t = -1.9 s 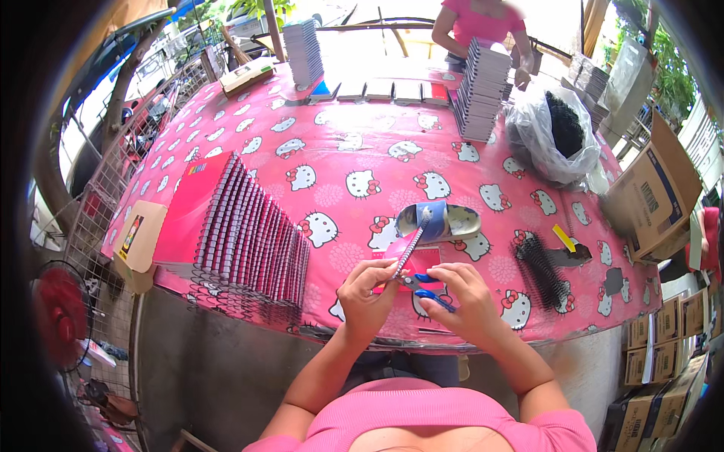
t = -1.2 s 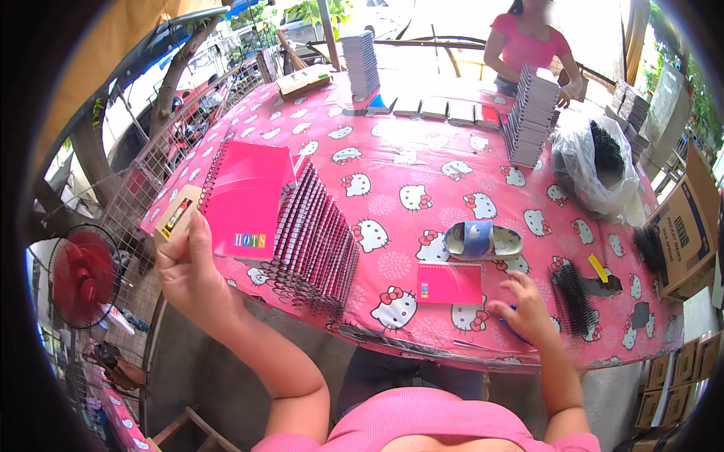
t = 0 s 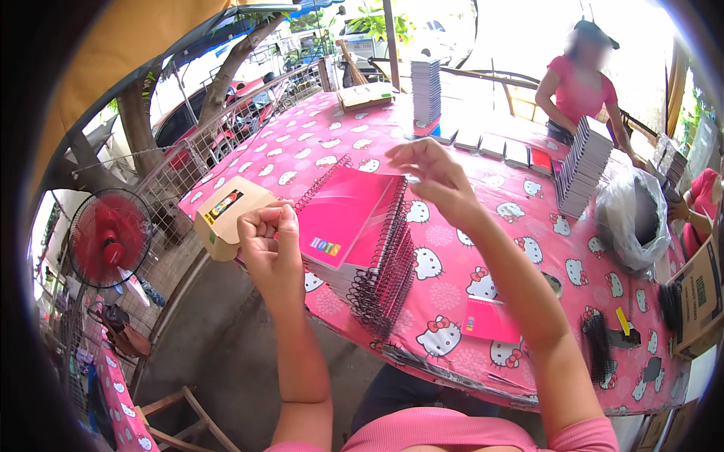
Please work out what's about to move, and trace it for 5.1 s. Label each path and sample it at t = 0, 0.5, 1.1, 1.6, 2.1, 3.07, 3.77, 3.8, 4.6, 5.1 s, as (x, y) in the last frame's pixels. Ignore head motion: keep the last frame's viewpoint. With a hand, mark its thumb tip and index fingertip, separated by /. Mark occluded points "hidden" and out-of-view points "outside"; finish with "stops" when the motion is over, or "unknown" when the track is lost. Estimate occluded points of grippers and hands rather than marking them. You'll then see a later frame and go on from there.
black spiral binding coil: hidden hidden hidden hidden hidden (594, 329) (534, 346) (532, 346) (531, 341) (528, 350)
left hand: (289, 208)/(283, 216) (269, 221)/(292, 219) (456, 330)/(454, 291) (468, 317)/(458, 286) (475, 321)/(490, 298) (508, 336)/(510, 328) (506, 334)/(508, 326) (506, 335)/(508, 326) (514, 335)/(515, 326) (508, 345)/(508, 333)
right hand: (404, 178)/(398, 162) (379, 156)/(389, 169) (515, 323)/(524, 303) (505, 331)/(514, 304) (506, 334)/(528, 312) (585, 339)/(591, 333) (541, 347)/(542, 328) (539, 347)/(540, 329) (531, 344)/(532, 331) (535, 344)/(541, 334)

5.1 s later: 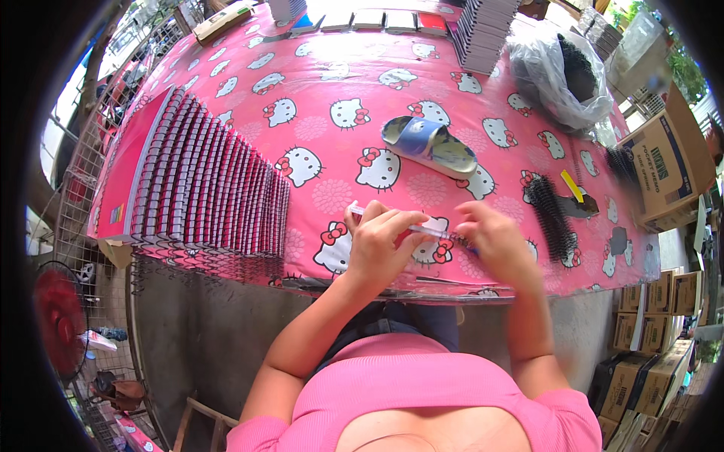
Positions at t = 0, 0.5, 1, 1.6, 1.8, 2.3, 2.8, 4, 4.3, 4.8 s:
pink spiral notebook: (402, 226) (404, 228) (414, 222) (421, 218) (421, 218) (417, 221) (381, 213) (353, 219) (200, 188) (151, 162)
blue slide sandal: (428, 146) (428, 146) (469, 135) (463, 204) (446, 202) (450, 189) (421, 163) stops
black spiral binding coil: (458, 238) (465, 256) (457, 242) (446, 228) (439, 223) (422, 216) (391, 206) (245, 206) (176, 209) (186, 147)
left hand: (428, 240)/(423, 224) (422, 244)/(418, 230) (429, 241)/(422, 221) (430, 237)/(424, 208) (421, 228)/(418, 194) (386, 211)/(382, 186) (383, 221)/(373, 209) (365, 234)/(353, 225) (130, 364)/(96, 303) (114, 227)/(109, 201)
right hand: (465, 229)/(469, 215) (512, 222)/(525, 210) (466, 169)/(470, 148) (469, 223)/(474, 203) (468, 217)/(472, 199) (443, 196)/(445, 175) (489, 196)/(498, 160) (434, 247)/(430, 207) (249, 167)/(201, 75) (187, 98)/(200, 51)

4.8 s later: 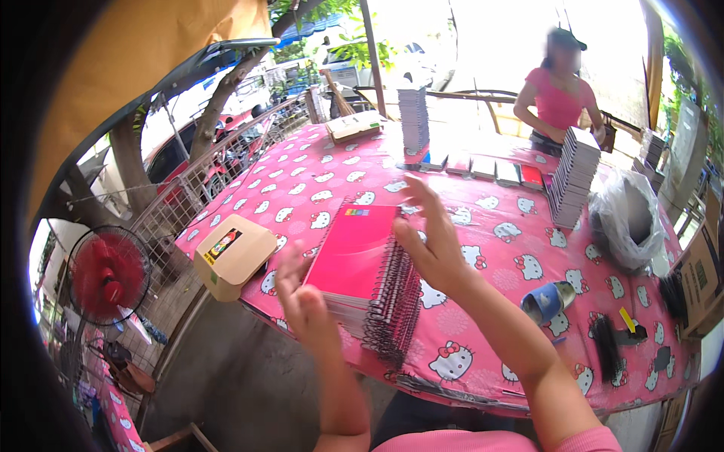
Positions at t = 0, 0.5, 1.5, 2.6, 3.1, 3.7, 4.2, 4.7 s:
pink spiral notebook: (353, 251) (288, 256) (388, 194) (470, 192) stops
stack of pink spiral notebooks: (376, 292) (338, 297) (414, 246) (470, 247) stops
blue-handled cutting pliers: (554, 368) (554, 368) (552, 355) (541, 254) (511, 240) (511, 244) (514, 247) (499, 252)
black spiral binding coil: (388, 254) (308, 266) (404, 206) (485, 203) stops
left hand: (311, 283)/(284, 253) (338, 348)/(329, 342) (410, 307)/(411, 298) (466, 246)/(454, 236) (461, 241)/(453, 239) (458, 240)/(443, 241) (463, 248)/(444, 239) (464, 253)/(444, 242)
right hand: (403, 222)/(411, 187) (557, 371)/(577, 347) (539, 369)/(558, 341) (522, 273)/(537, 250) (488, 258)/(503, 223) (486, 259)/(518, 231) (487, 261)/(518, 239) (482, 267)/(511, 246)

